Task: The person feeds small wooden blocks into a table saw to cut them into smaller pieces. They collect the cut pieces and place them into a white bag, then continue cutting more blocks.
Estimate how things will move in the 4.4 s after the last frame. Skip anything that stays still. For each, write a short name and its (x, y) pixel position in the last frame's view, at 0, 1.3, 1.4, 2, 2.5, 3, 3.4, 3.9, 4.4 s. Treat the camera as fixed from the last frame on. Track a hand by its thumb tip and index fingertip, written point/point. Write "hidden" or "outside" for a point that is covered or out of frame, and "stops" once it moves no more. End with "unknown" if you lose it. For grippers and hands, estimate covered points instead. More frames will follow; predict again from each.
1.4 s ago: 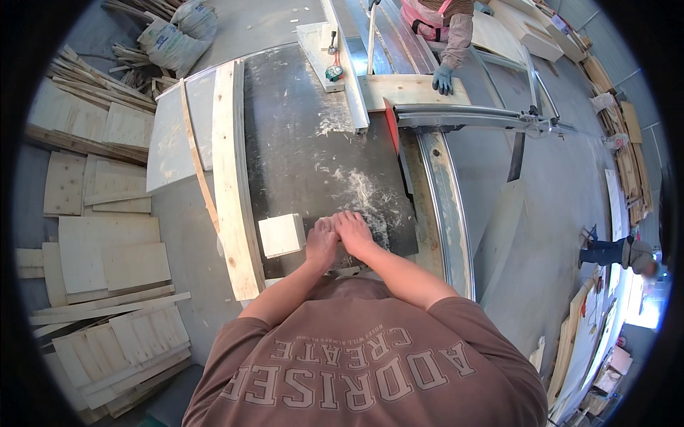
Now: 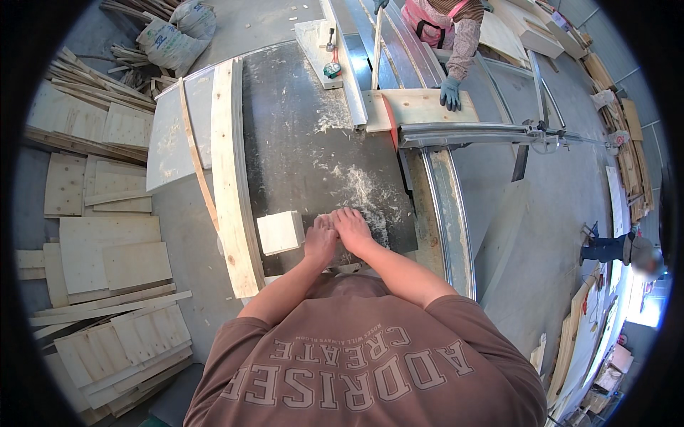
small square wooden block: hidden (387, 164) (387, 162) (342, 221) (333, 229) (335, 230) (335, 230) hidden hidden
small wooden block with knots: hidden (381, 139) (381, 139) (381, 139) (381, 139) (381, 139) (385, 142) (341, 206) (330, 223)
left hand: (334, 238)/(328, 220) (327, 237)/(325, 222) (326, 238)/(325, 221) (338, 252)/(310, 223) (345, 244)/(323, 224) (344, 250)/(311, 224) (345, 251)/(310, 228) (335, 245)/(322, 230) (334, 252)/(316, 228)
right hand: (341, 230)/(337, 216) (374, 179)/(403, 175) (374, 175)/(403, 170) (352, 236)/(349, 203) (345, 245)/(338, 213) (367, 168)/(366, 157) (373, 150)/(371, 140) (344, 216)/(336, 206) (349, 233)/(330, 204)

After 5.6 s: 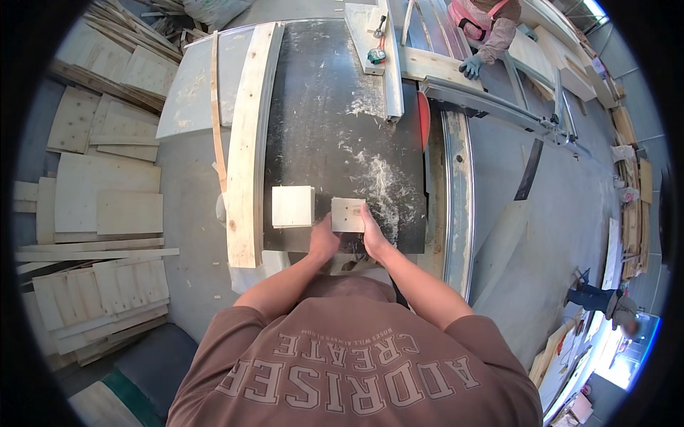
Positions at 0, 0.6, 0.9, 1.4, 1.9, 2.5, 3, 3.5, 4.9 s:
left hand: (339, 230)/(335, 215) (339, 230)/(336, 214) (336, 229)/(336, 215) (336, 229)/(335, 219) (334, 229)/(336, 219) (340, 229)/(337, 223) (342, 230)/(337, 223) (346, 236)/(333, 216) (348, 237)/(323, 207)
right hand: (367, 204)/(350, 204) (347, 232)/(363, 196) (353, 235)/(361, 195) (353, 232)/(362, 199) (354, 234)/(369, 196) (350, 235)/(363, 199) (359, 230)/(360, 194) (357, 233)/(360, 194) (396, 180)/(426, 178)

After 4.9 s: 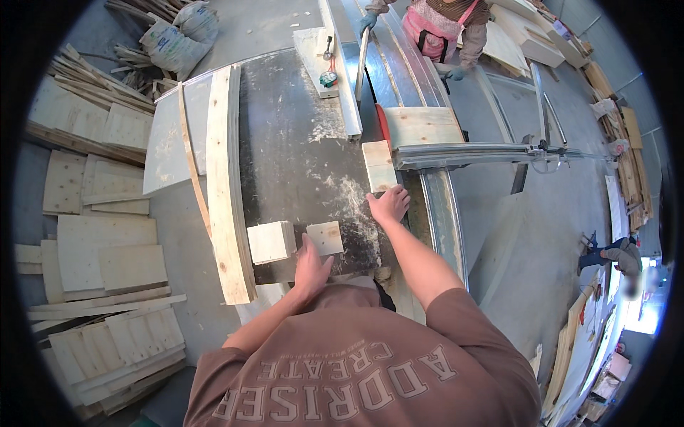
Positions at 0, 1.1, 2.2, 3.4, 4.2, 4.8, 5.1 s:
small square wooden block: (383, 177) (325, 237) (327, 241) hidden hidden hidden hidden
small square wooden block: (376, 153) (376, 153) (379, 157) (324, 239) stops
left hand: (331, 260)/(303, 235) (323, 252)/(316, 235) (320, 254)/(313, 238) (324, 249)/(306, 231) (326, 258)/(308, 220) (319, 254)/(310, 219) (319, 254)/(316, 220)
right hand: (370, 196)/(399, 189) (338, 250)/(331, 221) (369, 171)/(362, 152) (332, 241)/(345, 217) (344, 256)/(337, 216) (345, 256)/(336, 213) (341, 253)/(328, 214)

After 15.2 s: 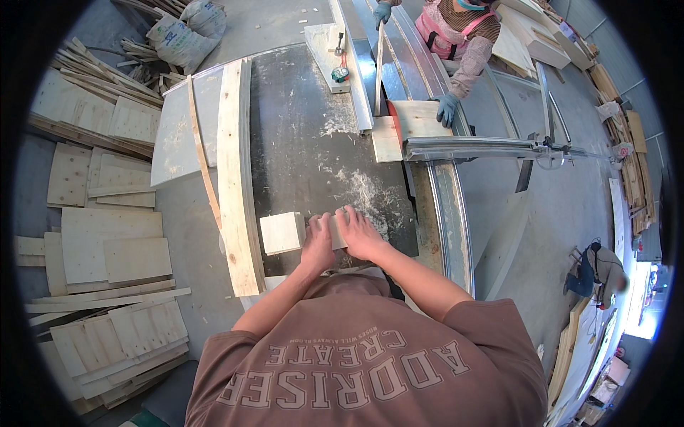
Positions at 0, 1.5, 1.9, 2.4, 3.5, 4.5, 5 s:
stack of square plywood blocks: (337, 233) (337, 233) (337, 233) (337, 233) (342, 233) (331, 225) (322, 220)
small pale wooden block: (387, 148) (384, 171) (385, 174) (333, 230) (339, 231) (324, 224) (316, 221)
left hand: (330, 249)/(327, 216) (326, 252)/(327, 219) (333, 252)/(324, 213) (341, 260)/(330, 238) (273, 236)/(282, 232) (262, 219)/(277, 215) (285, 213)/(275, 207)
right hand: (351, 242)/(341, 211) (380, 190)/(400, 167) (382, 194)/(400, 170) (350, 247)/(336, 212) (354, 216)/(339, 223) (350, 193)/(328, 210) (318, 201)/(338, 200)

